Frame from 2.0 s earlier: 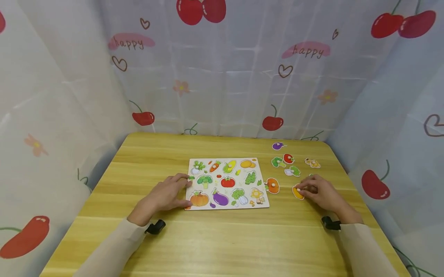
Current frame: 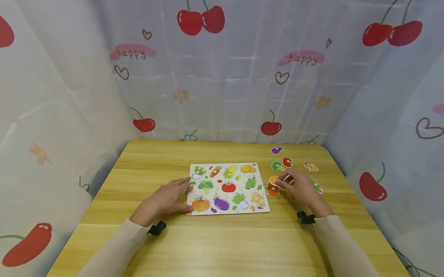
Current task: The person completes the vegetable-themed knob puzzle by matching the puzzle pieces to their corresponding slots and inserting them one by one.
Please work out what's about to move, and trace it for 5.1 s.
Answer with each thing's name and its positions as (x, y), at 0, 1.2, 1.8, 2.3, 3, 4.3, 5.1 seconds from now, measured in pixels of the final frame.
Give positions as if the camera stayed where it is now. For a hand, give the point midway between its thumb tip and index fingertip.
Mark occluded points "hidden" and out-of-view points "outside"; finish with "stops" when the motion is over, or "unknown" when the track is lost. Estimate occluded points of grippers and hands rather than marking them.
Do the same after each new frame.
orange potato puzzle piece: (276, 181) (259, 170) (252, 168) (248, 168) stops
right hand: (279, 182) (262, 171) (255, 169) (251, 168) stops

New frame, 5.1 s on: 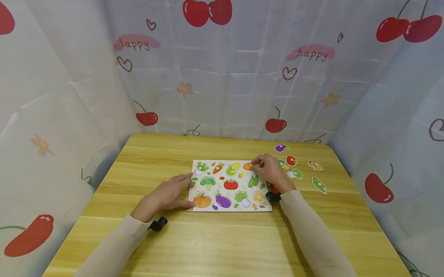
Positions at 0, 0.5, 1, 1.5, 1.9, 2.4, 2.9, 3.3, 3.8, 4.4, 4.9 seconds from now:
green broccoli puzzle piece: (282, 164) (282, 164) (282, 164) (282, 164) (282, 164) (280, 164) (279, 165) (279, 165) (280, 162) (274, 163) (259, 167)
right hand: (253, 166) (255, 168) (263, 168) (274, 165) (281, 163) (282, 165) (282, 165) (282, 165) (283, 162) (277, 165) (262, 169)

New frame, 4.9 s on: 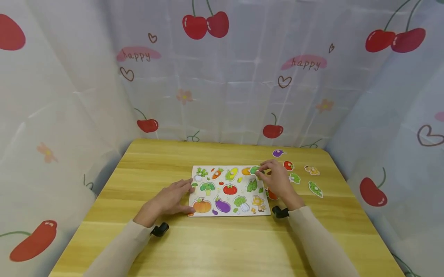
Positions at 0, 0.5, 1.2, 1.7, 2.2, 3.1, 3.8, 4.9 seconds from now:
green broccoli puzzle piece: (256, 171) (237, 174) (216, 181) (209, 184) stops
right hand: (259, 173) (241, 176) (219, 182) (210, 185) (208, 187) (208, 187) (209, 188) (238, 176)

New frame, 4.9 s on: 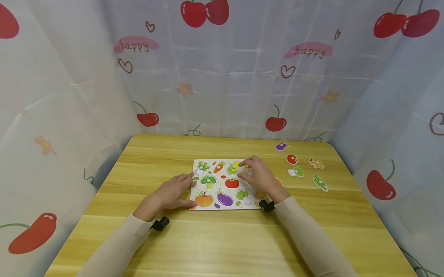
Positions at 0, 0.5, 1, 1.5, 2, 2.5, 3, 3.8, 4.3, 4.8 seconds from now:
red tomato puzzle piece: (292, 159) (292, 159) (292, 159) (292, 159) (288, 161) (283, 164) (281, 165) (279, 165) (272, 165) (267, 166)
right hand: (240, 171) (257, 165) (278, 160) (290, 158) (289, 162) (285, 164) (283, 164) (281, 164) (275, 164) (269, 166)

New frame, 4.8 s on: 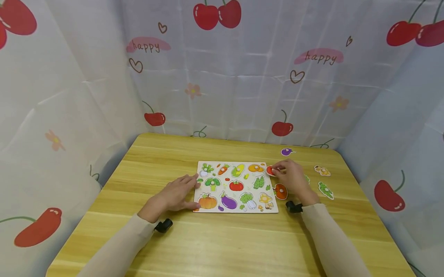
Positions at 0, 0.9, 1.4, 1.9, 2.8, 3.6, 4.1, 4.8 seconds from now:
red tomato puzzle piece: (273, 171) (261, 175) (252, 179) (244, 181) (235, 184) stops
right hand: (274, 170) (263, 176) (254, 179) (245, 182) (236, 185) (235, 185) (236, 186) (248, 185)

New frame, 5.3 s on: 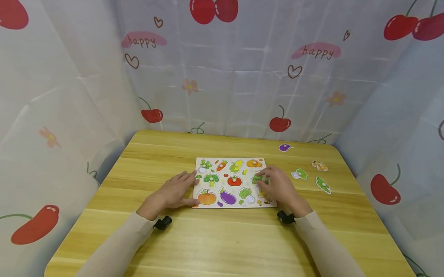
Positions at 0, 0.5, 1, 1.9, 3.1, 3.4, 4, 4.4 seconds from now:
green pea pod puzzle piece: (323, 185) (323, 185) (322, 184) (322, 183) (307, 182) (301, 181) (289, 177) (280, 175)
right hand: (259, 180) (276, 178) (295, 180) (319, 182) (313, 182) (305, 179) (292, 175) (284, 173)

